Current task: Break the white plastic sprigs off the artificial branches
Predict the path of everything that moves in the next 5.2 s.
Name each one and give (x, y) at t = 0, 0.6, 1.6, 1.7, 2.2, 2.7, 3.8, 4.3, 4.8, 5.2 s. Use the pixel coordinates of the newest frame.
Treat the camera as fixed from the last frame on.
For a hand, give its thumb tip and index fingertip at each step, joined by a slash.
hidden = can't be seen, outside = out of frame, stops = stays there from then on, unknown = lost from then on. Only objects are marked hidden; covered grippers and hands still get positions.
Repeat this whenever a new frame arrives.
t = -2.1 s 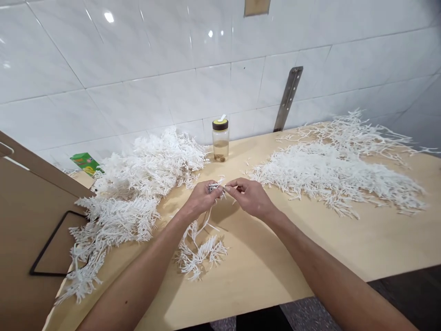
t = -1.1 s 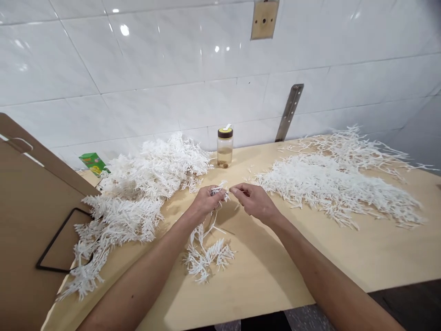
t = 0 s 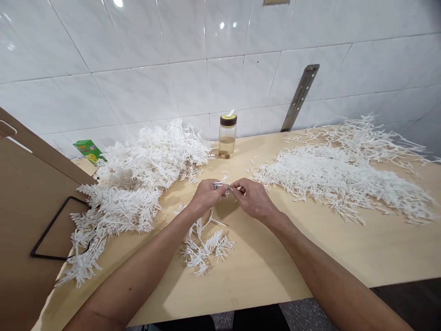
white artificial branch: (209, 228) (208, 230) (212, 223) (212, 225) (213, 227) (213, 226) (212, 229) (213, 228) (213, 230) (208, 218)
left hand: (229, 187)/(225, 195) (232, 189)/(224, 196) (230, 184)/(226, 190) (230, 185)/(227, 190) (229, 186)/(228, 191) (227, 185)/(226, 191) (231, 182)/(222, 187) (230, 180)/(221, 186) (224, 182)/(218, 187) (219, 174)/(215, 182)
right hand: (233, 189)/(230, 192) (235, 190)/(234, 194) (228, 189)/(228, 190) (230, 190)/(230, 189) (233, 192)/(231, 193) (231, 191)/(231, 194) (272, 172)/(270, 173) (228, 187)/(227, 189) (227, 194)/(223, 202) (230, 190)/(230, 193)

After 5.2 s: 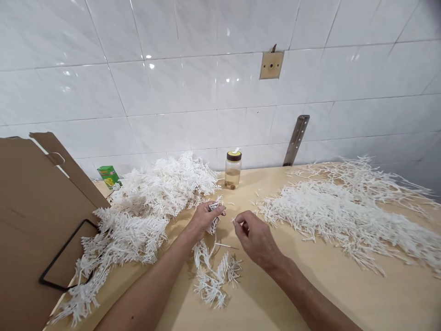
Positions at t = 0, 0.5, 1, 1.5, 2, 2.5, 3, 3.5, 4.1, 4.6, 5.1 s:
white artificial branch: (216, 253) (224, 260) (219, 261) (226, 245) (229, 239) (225, 239) (225, 232) (222, 232) (225, 233) (225, 228) (223, 227)
left hand: (227, 207)/(222, 214) (240, 223)/(237, 211) (234, 213)/(230, 208) (224, 198)/(216, 198) (240, 213)/(236, 222) (239, 215)/(232, 220) (236, 211)/(229, 218) (235, 212)/(227, 218) (238, 218)/(231, 218) (237, 211)/(228, 215) (238, 215)/(229, 217)
right hand: (238, 224)/(237, 227) (271, 206)/(269, 203) (243, 224)/(245, 227) (244, 211)/(247, 217) (240, 216)/(243, 222) (237, 224)/(243, 228) (238, 221)/(242, 232) (234, 227)/(239, 233) (235, 228)/(241, 233) (264, 210)/(264, 211) (236, 220)/(238, 225)

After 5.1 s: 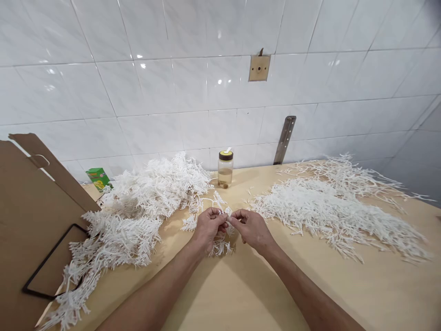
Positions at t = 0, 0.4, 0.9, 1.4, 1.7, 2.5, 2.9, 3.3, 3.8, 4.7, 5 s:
left hand: (230, 213)/(222, 215) (228, 214)/(220, 214) (225, 208)/(217, 212) (226, 210)/(218, 214) (220, 206)/(215, 208) (234, 213)/(229, 215) (234, 213)/(225, 223) (235, 217)/(223, 225) (237, 217)/(227, 226) (237, 219)/(227, 228) (234, 215)/(226, 224)
right hand: (228, 218)/(231, 223) (227, 225)/(228, 227) (248, 211)/(248, 211) (224, 226)/(226, 233) (228, 221)/(231, 228) (234, 212)/(237, 218) (234, 215)/(236, 222) (237, 216)/(236, 221) (250, 208)/(247, 208) (250, 211)/(247, 214) (243, 212)/(241, 217)

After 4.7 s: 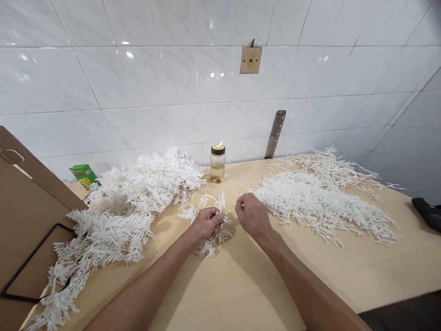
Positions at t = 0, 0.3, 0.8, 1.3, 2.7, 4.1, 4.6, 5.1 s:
white artificial branch: (213, 224) (210, 221) (208, 219) (207, 216) (209, 215) (212, 220) (215, 233) (209, 237)
left hand: (229, 212)/(219, 221) (225, 208)/(218, 217) (224, 210)/(216, 218) (220, 212)/(216, 218) (220, 212)/(216, 220) (228, 217)/(224, 225) (224, 212)/(224, 207) (223, 206)/(220, 209)
right hand: (242, 204)/(239, 207) (235, 205)/(233, 210) (225, 213)/(225, 217) (225, 214)/(225, 219) (228, 215)/(229, 220) (233, 204)/(234, 206) (230, 207)/(228, 208) (226, 206)/(225, 210)

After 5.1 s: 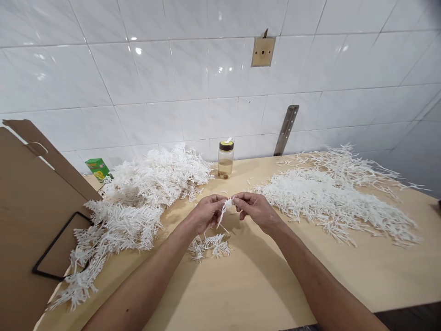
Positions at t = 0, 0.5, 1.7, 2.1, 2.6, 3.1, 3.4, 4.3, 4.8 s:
left hand: (231, 201)/(228, 203) (232, 204)/(223, 208) (233, 205)/(223, 209) (229, 204)/(225, 210) (236, 204)/(224, 213) (221, 198)/(214, 205) (220, 198)/(213, 205) (223, 200)/(217, 209) (222, 196)/(216, 205)
right hand: (234, 200)/(232, 205) (236, 201)/(233, 204) (237, 202)/(235, 207) (235, 203)/(235, 209) (236, 203)/(233, 208) (246, 193)/(243, 191) (220, 194)/(220, 200) (224, 202)/(225, 207) (232, 193)/(231, 197)

